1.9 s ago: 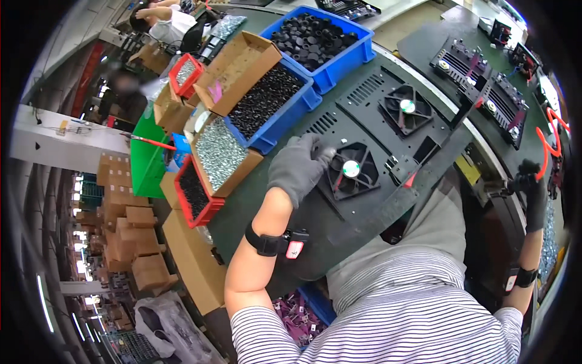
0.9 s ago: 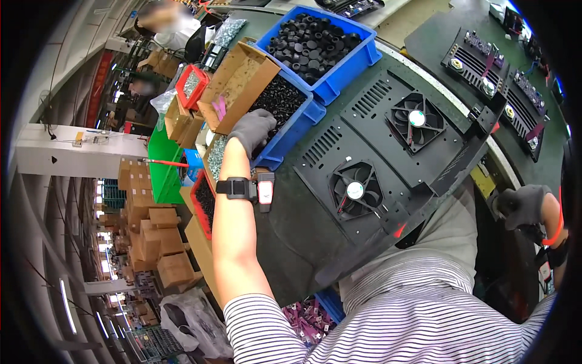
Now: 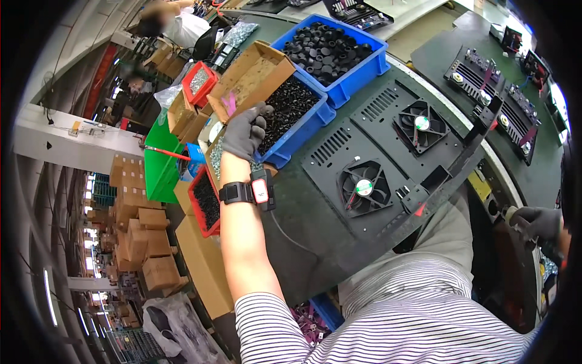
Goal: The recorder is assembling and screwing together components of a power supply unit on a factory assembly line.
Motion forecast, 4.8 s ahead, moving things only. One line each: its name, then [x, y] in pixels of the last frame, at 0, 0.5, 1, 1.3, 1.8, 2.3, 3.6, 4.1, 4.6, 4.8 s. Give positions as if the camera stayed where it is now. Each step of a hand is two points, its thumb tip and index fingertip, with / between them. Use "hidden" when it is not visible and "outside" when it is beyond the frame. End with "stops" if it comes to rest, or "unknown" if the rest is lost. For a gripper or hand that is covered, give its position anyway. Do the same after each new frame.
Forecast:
pneumatic screwdriver with orange hose: [521, 223] [488, 238] [475, 233] [474, 262] [485, 265] [504, 235] [513, 206] [521, 215] [523, 214] [523, 211]
black cooling fan: [421, 126] [421, 126] [421, 126] [421, 126] [421, 126] [421, 126] [421, 124] [445, 149] [461, 152] [462, 155]
handful of small black screws: [256, 124] hidden hidden hidden [447, 215] hidden hidden hidden hidden hidden
left hand: [256, 106]/[263, 104] [241, 154]/[252, 139] [311, 275]/[325, 269] [397, 236]/[409, 231] [443, 205]/[453, 206] [477, 250]/[467, 243] [406, 146]/[400, 130] [441, 145]/[435, 153] [457, 140]/[454, 150] [457, 141]/[453, 153]
right hand: [525, 242]/[516, 225] [495, 276]/[491, 251] [482, 249]/[469, 237] [478, 296]/[468, 266] [486, 299]/[478, 270] [505, 271]/[497, 236] [516, 243]/[506, 205] [523, 241]/[510, 207] [525, 240]/[512, 207] [523, 234]/[511, 199]

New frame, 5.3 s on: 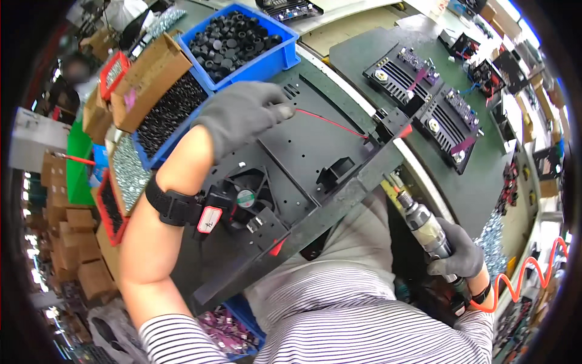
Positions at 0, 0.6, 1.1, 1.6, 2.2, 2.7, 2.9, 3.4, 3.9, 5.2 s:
pneumatic screwdriver with orange hose: [431, 237] [373, 262] [365, 292] [382, 289] [391, 277] [401, 261] [397, 260] [392, 256] [394, 253] [384, 276]
bent black metal panel with red switch: [353, 164] [353, 164] [353, 164] [353, 164] [353, 164] [353, 164] [358, 152] [350, 149] [351, 149] [353, 155]
handful of small black screws: hidden hidden hidden [323, 240] [350, 233] hidden hidden hidden hidden [321, 229]
left hand: [287, 110]/[286, 110] [168, 239]/[180, 238] [252, 273]/[270, 278] [305, 226]/[333, 231] [335, 215]/[360, 218] [364, 252]/[377, 190] [336, 198]/[311, 153] [330, 195]/[305, 177] [334, 195]/[309, 179] [313, 218]/[325, 225]
right hand: [432, 272]/[426, 233] [368, 290]/[369, 266] [368, 326]/[358, 291] [385, 322]/[373, 289] [394, 309]/[380, 275] [405, 296]/[392, 264] [401, 296]/[389, 265] [399, 294]/[387, 261] [399, 292]/[385, 263] [391, 312]/[377, 278]

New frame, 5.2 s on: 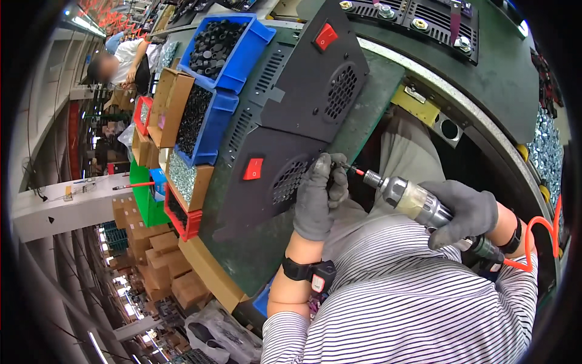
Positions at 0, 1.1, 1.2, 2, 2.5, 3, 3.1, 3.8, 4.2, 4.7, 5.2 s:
pneumatic screwdriver with orange hose: [418, 204] [410, 177] [410, 174] [410, 187] [409, 191] [410, 217] [411, 216] [422, 215] [428, 197] [443, 143] [433, 132]
handful of small black screws: [337, 165] hidden hidden hidden hidden [329, 179] [331, 177] [345, 181] hidden hidden hidden
left hand: [324, 156]/[342, 161] [287, 126]/[254, 88] [312, 98]/[276, 94] [337, 199]/[347, 192] [334, 187]/[352, 182] [313, 166]/[343, 160] [315, 163]/[346, 157] [333, 167]/[358, 165] [343, 151]/[375, 156] [293, 59]/[267, 59] [321, 74]/[295, 85]
right hand: [433, 249]/[413, 208] [418, 212]/[402, 180] [416, 208]/[400, 178] [412, 220]/[401, 190] [409, 225]/[398, 188] [421, 260]/[400, 215] [420, 257]/[400, 213] [436, 254]/[411, 212] [446, 242]/[419, 191] [451, 176]/[431, 137] [442, 158]/[423, 132]

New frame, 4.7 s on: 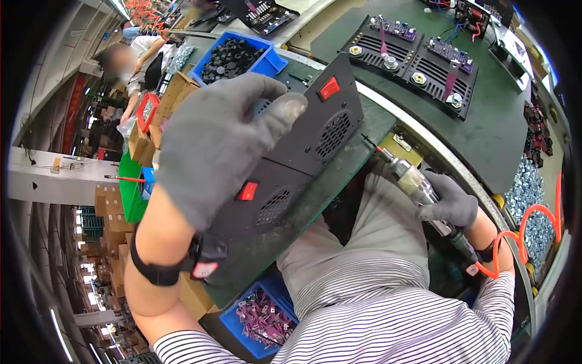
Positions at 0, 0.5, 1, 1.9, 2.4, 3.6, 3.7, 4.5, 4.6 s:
pneumatic screwdriver with orange hose: [419, 189] [411, 179] [413, 197] [358, 264] [350, 269] [377, 213] [377, 212] [381, 228] [375, 235]
black cooling fan: [251, 179] [251, 179] [251, 179] [251, 179] [251, 179] [251, 179] [251, 179] [259, 190] [285, 198]
bent black metal panel with red switch: [320, 123] [326, 123] [328, 113] stops
left hand: [300, 107]/[278, 99] [320, 118]/[296, 122] [263, 139]/[268, 111] [277, 223]/[296, 218] [274, 229]/[295, 224] [253, 212]/[251, 202] [244, 204]/[242, 193] [241, 171]/[246, 169] [270, 186]/[281, 190]
right hand: [422, 219]/[410, 183] [415, 202]/[402, 177] [414, 227]/[400, 192] [362, 297]/[351, 261] [356, 303]/[343, 264] [382, 256]/[369, 204] [382, 255]/[370, 203] [375, 268]/[382, 224] [371, 267]/[377, 224]

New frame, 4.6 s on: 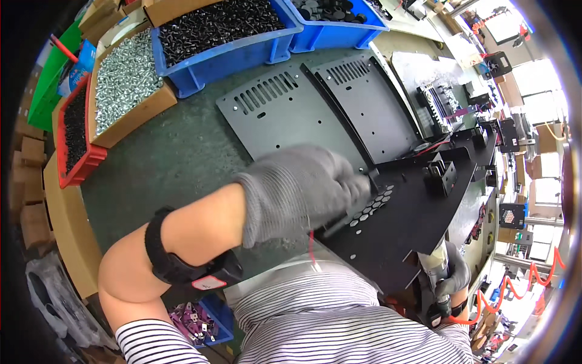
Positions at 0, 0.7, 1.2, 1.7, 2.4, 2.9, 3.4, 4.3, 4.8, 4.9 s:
pneumatic screwdriver with orange hose: [435, 271] [438, 269] [432, 253] [385, 283] [373, 288] [378, 292] [383, 275] [364, 271] [364, 272] [367, 276]
black cooling fan: [350, 206] [376, 203] [364, 200] hidden hidden hidden hidden hidden hidden hidden
bent black metal panel with red switch: [364, 200] [364, 200] [370, 208] [374, 190] [374, 190] [374, 190] [352, 174] [345, 174] [375, 187] [348, 173]
handful of small black screws: hidden hidden hidden hidden [304, 244] [317, 261] hidden hidden hidden hidden
left hand: [359, 188]/[343, 191] [387, 178]/[377, 182] [394, 175]/[377, 177] [231, 196]/[248, 177] [297, 241]/[310, 238] [317, 255]/[313, 243] [307, 245]/[290, 231] [305, 224]/[296, 207] [272, 225]/[276, 215] [254, 217]/[259, 213]
right hand: [442, 296]/[425, 260] [444, 294]/[424, 261] [433, 292]/[418, 240] [391, 315]/[374, 278] [381, 319]/[362, 287] [387, 322]/[370, 294] [387, 306]/[376, 279] [367, 299]/[356, 272] [368, 301]/[358, 273] [371, 305]/[363, 278]

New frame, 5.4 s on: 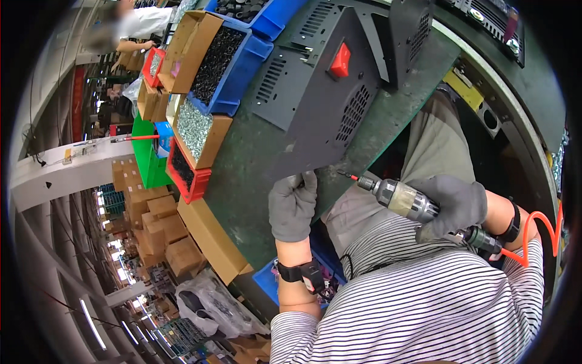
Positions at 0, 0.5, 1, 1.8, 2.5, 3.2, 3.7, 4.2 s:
pneumatic screwdriver with orange hose: [409, 204] [399, 211] [403, 211] [402, 222] [405, 222] [425, 222] [429, 202] [425, 199]
handful of small black screws: hidden [300, 187] [296, 193] [316, 191] [321, 194] [278, 196] hidden hidden
left hand: [289, 170]/[290, 161] [293, 175]/[309, 169] [286, 174]/[303, 163] [311, 174]/[314, 165] [314, 173]/[320, 167] [268, 182]/[290, 171] [297, 148]/[310, 159] [300, 149]/[296, 138]
right hand: [421, 241]/[407, 206] [410, 252]/[394, 213] [412, 253]/[398, 214] [416, 262]/[394, 217] [419, 264]/[400, 219] [442, 269]/[419, 225] [439, 259]/[418, 199] [436, 255]/[414, 201]

